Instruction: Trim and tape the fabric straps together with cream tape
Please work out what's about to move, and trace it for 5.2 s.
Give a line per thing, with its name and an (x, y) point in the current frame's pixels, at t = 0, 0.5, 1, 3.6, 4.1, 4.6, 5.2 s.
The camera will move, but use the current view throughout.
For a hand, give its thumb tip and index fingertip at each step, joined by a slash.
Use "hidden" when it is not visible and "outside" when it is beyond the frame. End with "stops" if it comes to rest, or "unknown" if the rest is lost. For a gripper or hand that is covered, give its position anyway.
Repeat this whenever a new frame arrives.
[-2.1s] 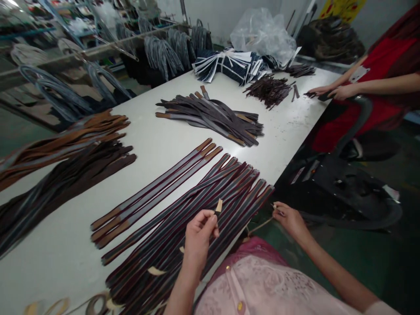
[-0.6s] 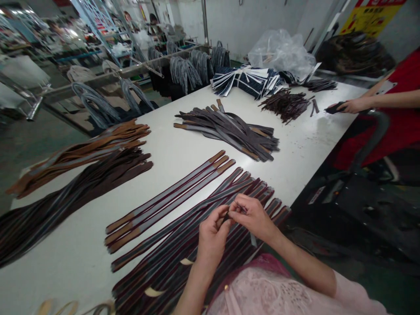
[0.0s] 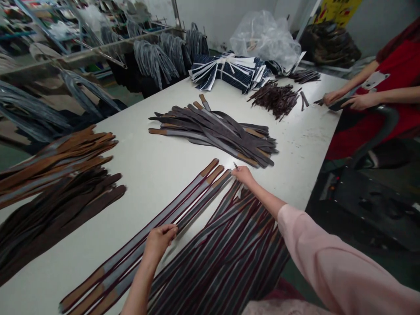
black tape with cream backing: (200, 203) (199, 202) (192, 211) outside outside outside outside
small thread snips: (236, 167) (232, 167) (218, 182) (177, 225) (165, 242) stops
left hand: (179, 230)/(179, 231) (180, 225)/(180, 231) (179, 224)/(180, 231) outside unknown
right hand: (233, 174)/(235, 177) (230, 173)/(231, 176) (216, 184)/(217, 183) (175, 235)/(180, 228) (156, 259)/(169, 246) stops

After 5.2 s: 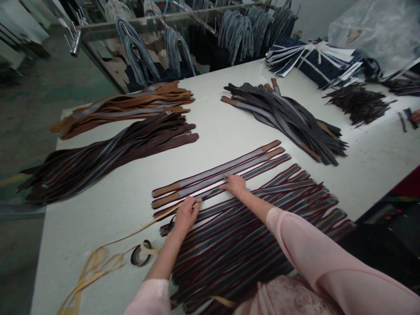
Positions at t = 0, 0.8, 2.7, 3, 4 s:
black tape with cream backing: (182, 207) (187, 204) hidden (206, 192) (137, 226)
left hand: (199, 205)/(200, 204) (204, 214)/(204, 212) unknown

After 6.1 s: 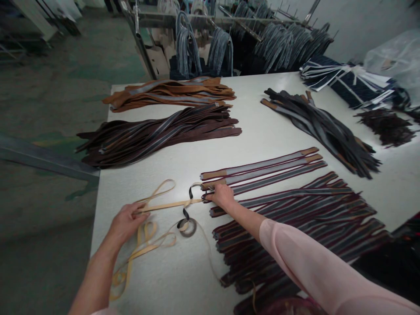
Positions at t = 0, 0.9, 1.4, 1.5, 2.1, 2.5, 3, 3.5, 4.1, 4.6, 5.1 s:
black tape with cream backing: (164, 206) (198, 190) (199, 193) (199, 193) (200, 193) (196, 191) (233, 199) (285, 183) (361, 188) outside outside
small thread snips: hidden (215, 188) (214, 196) (214, 196) (209, 198) (211, 198) (295, 179) (323, 162) (369, 176) outside outside
gray strap with maroon edges and tan ends: (268, 180) (268, 180) (268, 180) (268, 180) (268, 180) (268, 180) (274, 189) (284, 185) stops
left hand: (148, 213)/(145, 204) (203, 193)/(203, 196) (205, 195)/(203, 199) (204, 197)/(202, 199) (206, 196)/(205, 197) (205, 192)/(203, 192) (238, 205)/(237, 208) (296, 187)/(286, 185) (373, 192)/(356, 188) outside outside

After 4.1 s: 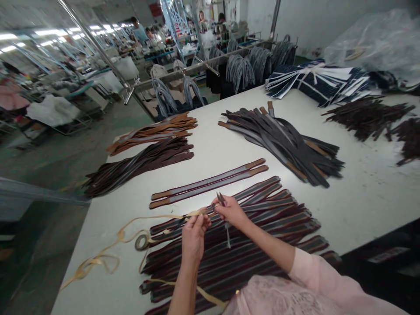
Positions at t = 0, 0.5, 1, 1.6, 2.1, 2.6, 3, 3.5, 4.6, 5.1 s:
black tape with cream backing: (197, 214) (211, 215) (222, 212) (213, 218) (205, 198) (234, 184) (225, 191) (215, 187) (215, 194) (199, 193)
small thread snips: (221, 200) (227, 211) (246, 211) (252, 183) (246, 169) (254, 169) (271, 167) (274, 166) (264, 165) (250, 171)
left hand: (203, 217)/(204, 213) (206, 214)/(212, 217) (219, 220)/(219, 220) (215, 199)/(216, 199) (209, 181)/(208, 181) (242, 176)/(242, 178) (229, 188)/(227, 191) unknown
right hand: (215, 208)/(212, 204) (218, 219)/(215, 214) (234, 215)/(232, 206) (248, 188)/(242, 186) (244, 172)/(239, 170) (247, 173)/(247, 171) (266, 170)/(266, 173) (273, 169)/(271, 171) (261, 167)/(261, 167) (246, 177)/(249, 177)

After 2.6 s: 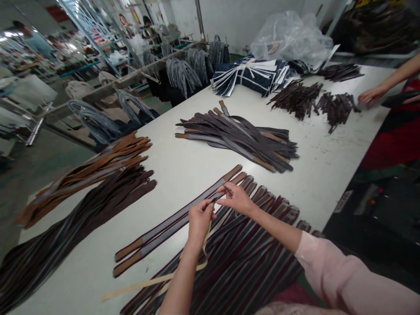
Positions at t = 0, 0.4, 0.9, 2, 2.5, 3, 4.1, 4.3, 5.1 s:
black tape with cream backing: (209, 219) (202, 228) (191, 221) (195, 230) (175, 236) (165, 245) (122, 291) (105, 310) (115, 312)
small thread snips: (225, 192) (243, 177) (245, 170) (235, 172) (224, 183) (223, 185) (213, 195) (211, 196) (209, 199)
gray strap with maroon edges and tan ends: (186, 221) (186, 221) (186, 221) (184, 229) (183, 227) (183, 227) (185, 233) (186, 233) (182, 236)
left hand: (215, 204)/(216, 205) (207, 220)/(206, 224) unknown
right hand: (219, 199)/(219, 195) (239, 182)/(239, 185) (245, 173)/(244, 176) (234, 176)/(234, 175) (222, 191)/(226, 190) (220, 194)/(224, 187) (207, 204)/(213, 197) (204, 207)/(212, 198) (202, 211)/(211, 197)

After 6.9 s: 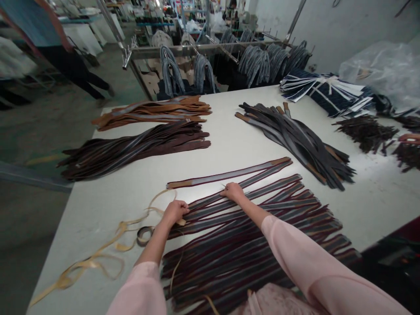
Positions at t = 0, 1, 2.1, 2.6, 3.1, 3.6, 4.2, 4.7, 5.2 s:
black tape with cream backing: (178, 219) (167, 210) (140, 215) (136, 217) (123, 230) (149, 218) (169, 208) stops
small thread snips: (225, 186) (234, 181) (199, 195) (188, 200) (186, 200) (184, 200) (185, 200) (183, 208) (179, 205)
gray strap with maroon edges and tan ends: (233, 187) (242, 182) stops
left hand: (188, 211)/(188, 212) (161, 213)/(159, 216) (116, 220)/(118, 220) (112, 221)/(113, 222) unknown
right hand: (221, 194)/(226, 193) (229, 189)/(236, 185) (194, 203)/(200, 202) (187, 205)/(192, 201) (180, 209)/(188, 204) (180, 206)/(188, 203) (183, 209)/(187, 198) (187, 214)/(187, 210) (184, 207)/(183, 205)

